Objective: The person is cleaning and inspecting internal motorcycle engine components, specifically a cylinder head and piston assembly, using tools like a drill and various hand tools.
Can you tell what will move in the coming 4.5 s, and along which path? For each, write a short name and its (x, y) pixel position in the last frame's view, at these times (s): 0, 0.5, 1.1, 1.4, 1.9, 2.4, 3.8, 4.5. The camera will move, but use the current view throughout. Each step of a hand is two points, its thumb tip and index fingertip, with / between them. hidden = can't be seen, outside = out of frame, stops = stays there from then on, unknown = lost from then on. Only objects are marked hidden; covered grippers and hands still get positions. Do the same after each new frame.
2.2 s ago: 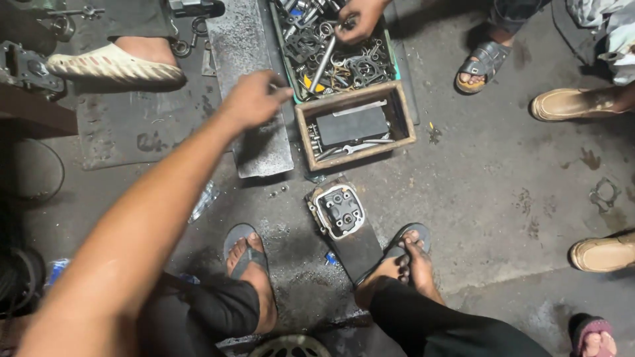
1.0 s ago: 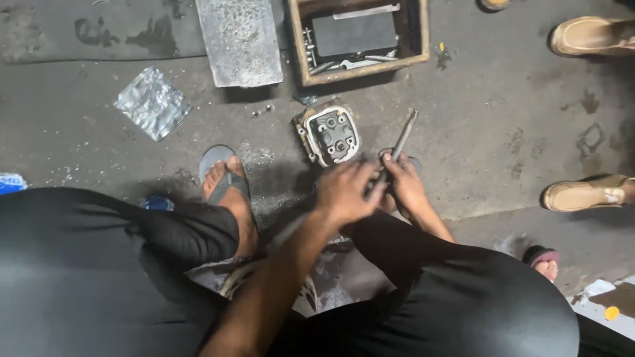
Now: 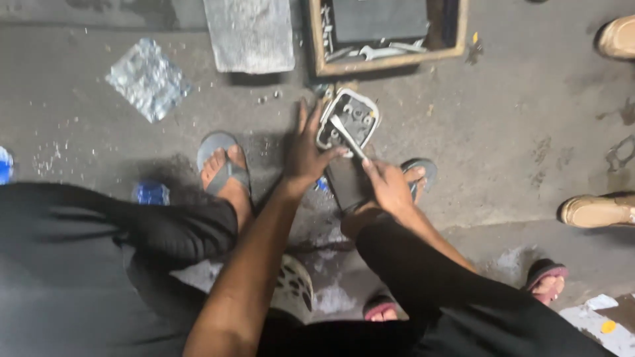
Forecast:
steel chisel rod: (355, 146) (354, 145) (354, 146) (354, 146) (354, 147) (366, 137) (389, 156) (516, 124)
left hand: (347, 149)/(317, 99) (344, 150)/(316, 101) (344, 150)/(317, 99) (345, 148)/(317, 98) (344, 151)/(317, 98) (344, 149)/(317, 97) (405, 138)/(413, 119) (465, 145)/(476, 134)
right hand: (366, 161)/(366, 166) (368, 160)/(369, 163) (374, 157)/(375, 163) (367, 158)/(374, 165) (365, 159)/(374, 165) (373, 152)/(381, 159) (387, 169)/(384, 171) (462, 148)/(448, 149)

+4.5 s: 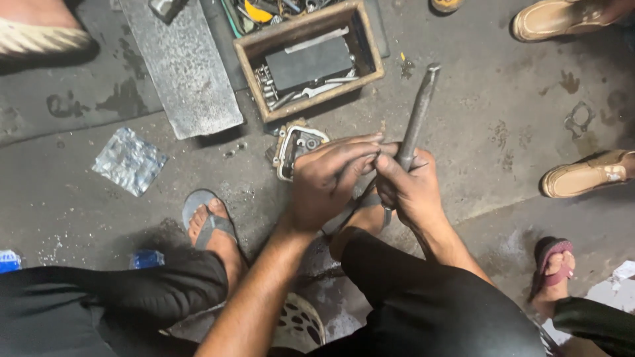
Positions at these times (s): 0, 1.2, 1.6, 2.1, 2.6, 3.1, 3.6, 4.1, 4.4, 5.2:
steel chisel rod: (414, 129) (377, 176) (381, 175) (380, 177) (371, 185) (351, 191) (356, 180) (367, 180) (368, 180) hidden
motorcycle cylinder head: (301, 151) (301, 151) (301, 151) (301, 151) (301, 151) (301, 151) (307, 151) (316, 157) (306, 152) (315, 151)
left hand: (369, 157)/(373, 146) (201, 158)/(198, 157) (211, 157)/(210, 156) (218, 160)/(216, 158) (313, 210)/(311, 203) (293, 206)/(294, 201) (337, 172)/(285, 138) (304, 165)/(337, 155) (317, 183)/(350, 166) (213, 225)/(212, 218)
right hand: (383, 158)/(375, 162) (362, 188)/(364, 191) (365, 188)/(368, 193) (363, 190)/(365, 196) (352, 198)/(355, 193) (337, 207)/(340, 201) (345, 196)/(344, 194) (354, 193)/(352, 189) (354, 195)/(355, 192) outside

